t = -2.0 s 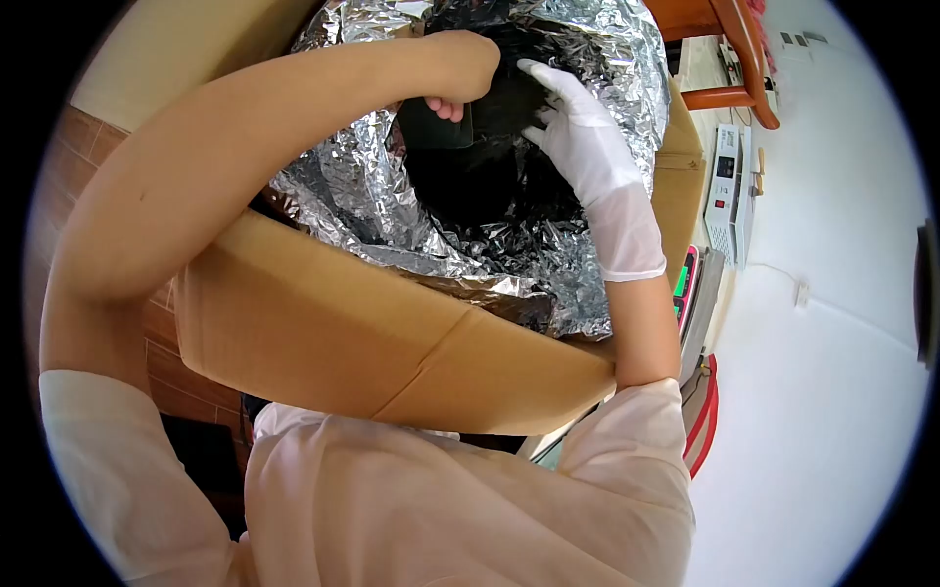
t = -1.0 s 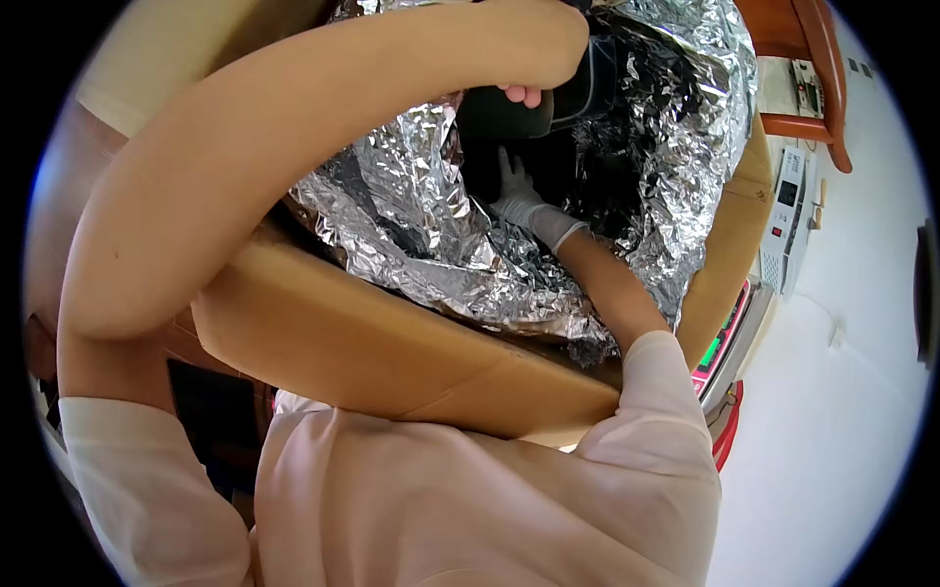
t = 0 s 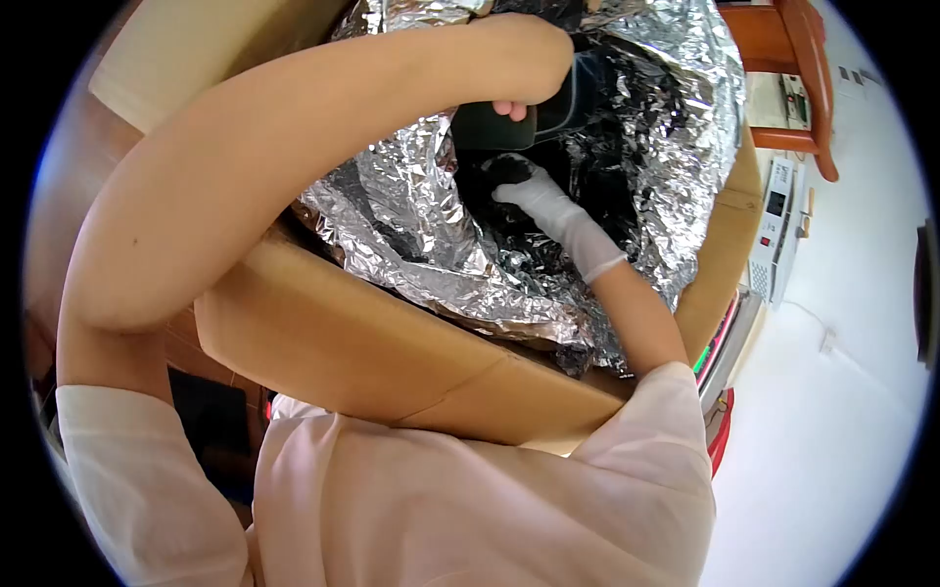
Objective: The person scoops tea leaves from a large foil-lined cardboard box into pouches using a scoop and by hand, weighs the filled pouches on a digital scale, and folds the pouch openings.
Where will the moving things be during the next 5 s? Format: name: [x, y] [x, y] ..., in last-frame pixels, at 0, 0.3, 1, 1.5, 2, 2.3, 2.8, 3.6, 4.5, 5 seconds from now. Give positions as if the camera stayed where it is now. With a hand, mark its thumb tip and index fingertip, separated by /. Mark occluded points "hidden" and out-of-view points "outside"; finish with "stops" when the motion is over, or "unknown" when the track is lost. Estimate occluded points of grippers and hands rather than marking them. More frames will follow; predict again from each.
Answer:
green and silver tea pouch: [526, 117] [532, 120] [533, 142] [556, 125] [564, 104] [573, 107] [567, 100] [516, 148] [535, 133] [558, 134]
left hand: [527, 73]/[524, 85] [532, 78]/[519, 104] [544, 102]/[546, 86] [569, 77]/[551, 81] [565, 60]/[562, 42] [578, 63]/[575, 44] [575, 56]/[575, 42] [528, 110]/[510, 135] [545, 90]/[540, 92] [568, 90]/[567, 65]
right hand: [492, 192]/[487, 168] [584, 211]/[574, 167] [646, 151]/[622, 131] [558, 190]/[568, 164] [463, 117]/[510, 79] [445, 127]/[469, 77] [472, 183]/[474, 138] [582, 165]/[592, 121] [656, 173]/[639, 145] [633, 165]/[639, 133]

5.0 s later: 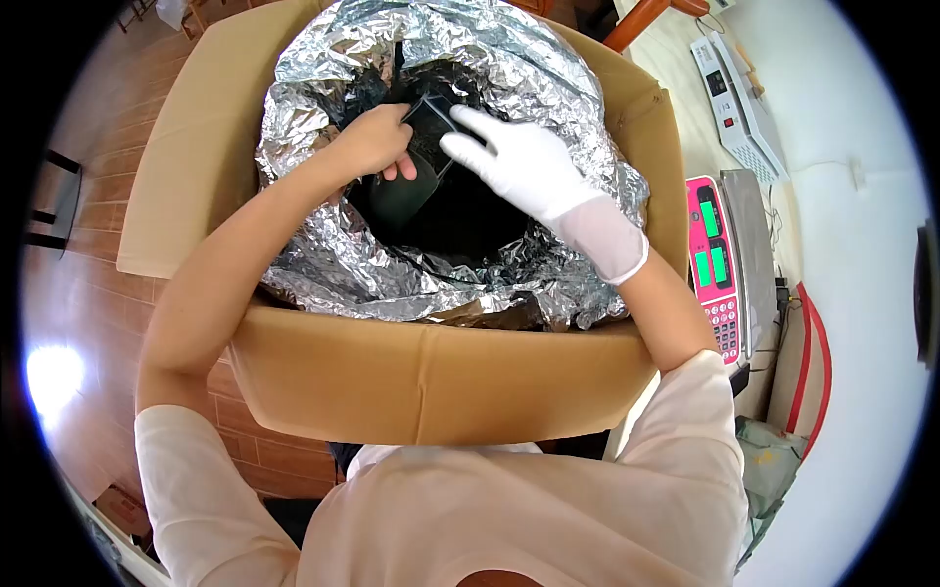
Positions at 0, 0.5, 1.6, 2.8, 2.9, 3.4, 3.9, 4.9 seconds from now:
green and silver tea pouch: [416, 164] [448, 176] [825, 234] [811, 269] [810, 270] [808, 265] [841, 252] [475, 208]
left hand: [406, 131]/[409, 112] [391, 90]/[396, 112] [406, 130]/[403, 138] [402, 135]/[403, 138] [402, 134]/[404, 138] [403, 136]/[404, 138] [428, 101]/[442, 94] [520, 47]/outside
right hand: [452, 148]/[464, 121] [497, 187]/[500, 186] [879, 246]/[880, 244] [883, 284]/[887, 292] [881, 285]/[884, 293] [859, 276]/[847, 284] [897, 268]/[888, 277] [539, 161]/[545, 168]

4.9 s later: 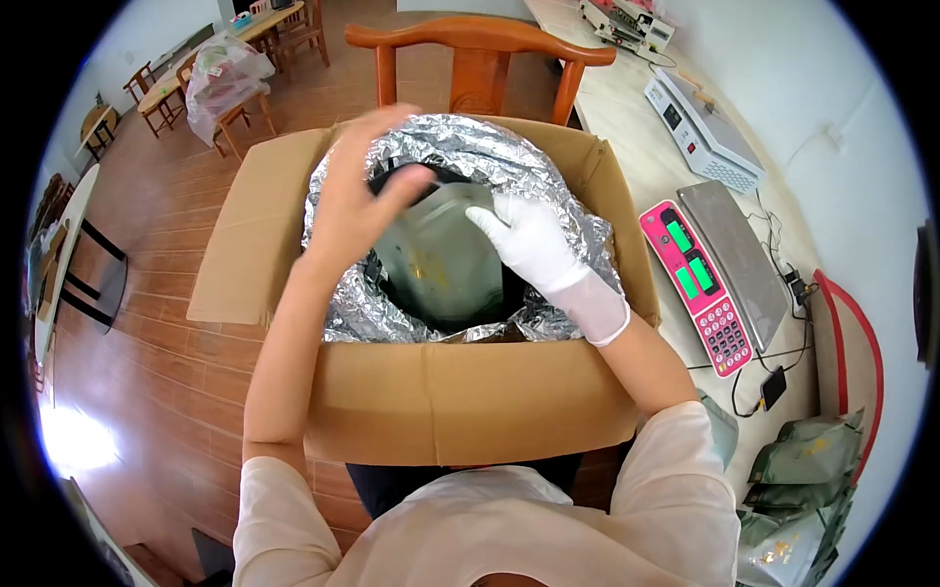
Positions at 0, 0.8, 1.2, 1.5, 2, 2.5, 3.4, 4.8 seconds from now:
green and silver tea pouch: [444, 257] [462, 265] [465, 266] [483, 253] [467, 274] [476, 257] [481, 269] [481, 280]
left hand: [415, 150]/[403, 122] [456, 232]/[440, 226] [460, 236]/[446, 222] [460, 242]/[445, 226] [466, 250]/[455, 241] [479, 235]/[469, 218] [469, 226]/[465, 219] [473, 252]/[467, 249]
right hand: [476, 216]/[487, 222] [475, 236]/[486, 233] [481, 234]/[491, 232] [500, 219]/[511, 217] [503, 244]/[507, 230] [505, 233]/[513, 228] [497, 233]/[509, 230] [488, 258]/[499, 255]

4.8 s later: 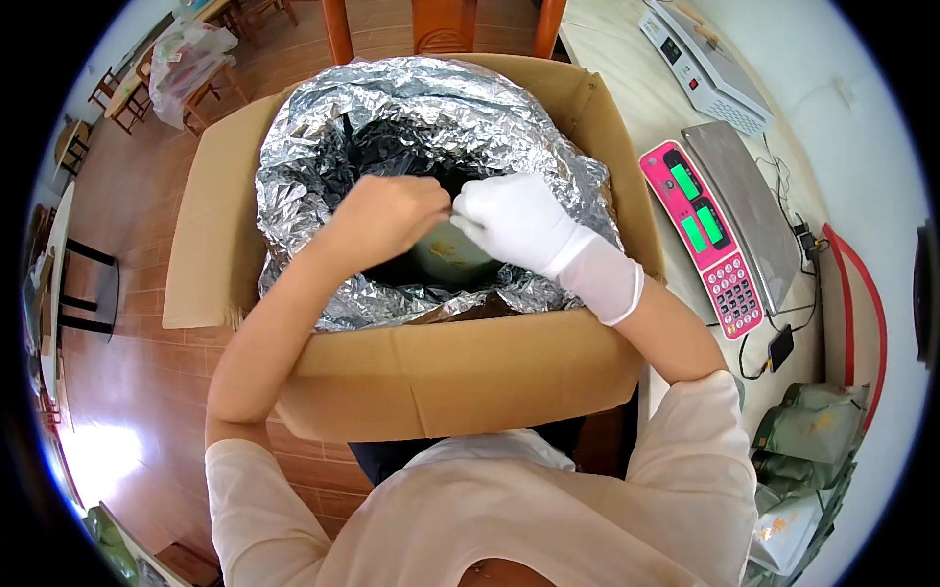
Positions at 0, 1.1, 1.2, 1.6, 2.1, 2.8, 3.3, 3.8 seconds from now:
green and silver tea pouch: [452, 247] [441, 242] [440, 243] [446, 245] [399, 209] [829, 487] outside [745, 567]
left hand: [440, 215]/[432, 212] [434, 204]/[435, 199] [433, 203]/[434, 199] [437, 202]/[439, 199] [356, 130]/[358, 124] [463, 230]/[463, 240] [443, 214]/[443, 223] [427, 212]/[425, 224]
right hand: [459, 220]/[473, 215] [453, 207]/[474, 204] [453, 206]/[475, 203] [450, 213]/[478, 212] [500, 155]/[514, 153] unknown

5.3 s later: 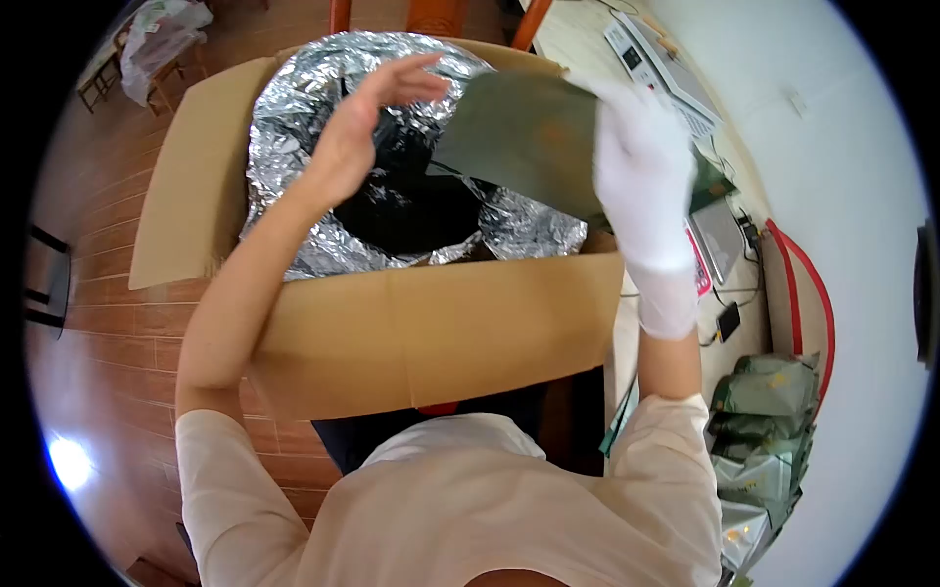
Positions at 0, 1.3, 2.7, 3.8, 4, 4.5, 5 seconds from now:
green and silver tea pouch: [551, 144] [445, 40] [428, 58] [457, 72] [460, 67] [451, 52] [440, 19]
left hand: [375, 92]/[434, 66] [394, 84]/[401, 109] [400, 111]/[390, 131] [405, 114]/[393, 137] [406, 108]/[393, 133] [379, 82]/[391, 48] [354, 54]/[368, 22]
right hand: [606, 116]/[580, 84] [410, 103]/[431, 86] [420, 114]/[432, 114] [421, 127]/[433, 125] [425, 122]/[437, 124] [435, 109]/[451, 109] [486, 66]/[508, 23]

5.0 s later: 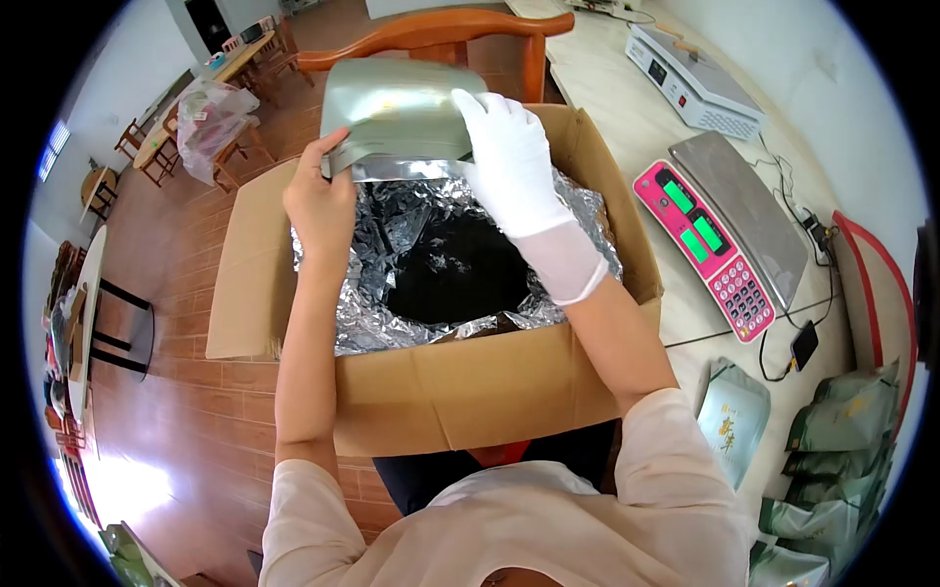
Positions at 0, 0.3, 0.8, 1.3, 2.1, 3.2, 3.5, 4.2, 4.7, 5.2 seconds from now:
green and silver tea pouch: [404, 114] [441, 118] [567, 184] [656, 151] [478, 147] [379, 247] [375, 247] [364, 249] [376, 246] [382, 249]
left hand: [342, 166]/[345, 135] [378, 163]/[373, 128] [593, 366]/[647, 325] [650, 371]/[719, 323] [459, 211]/[487, 159] [360, 229]/[366, 224] [349, 222]/[358, 224] [335, 222]/[344, 228] [351, 230]/[361, 239] [357, 237]/[368, 230]
right hand: [462, 146]/[463, 98] [417, 204]/[396, 173] [521, 265]/[501, 240] [580, 226]/[568, 193] [483, 200]/[479, 185] [537, 299]/[522, 263] [542, 298]/[542, 289] [513, 251]/[510, 249] [472, 309]/[428, 281] [465, 307]/[456, 291]

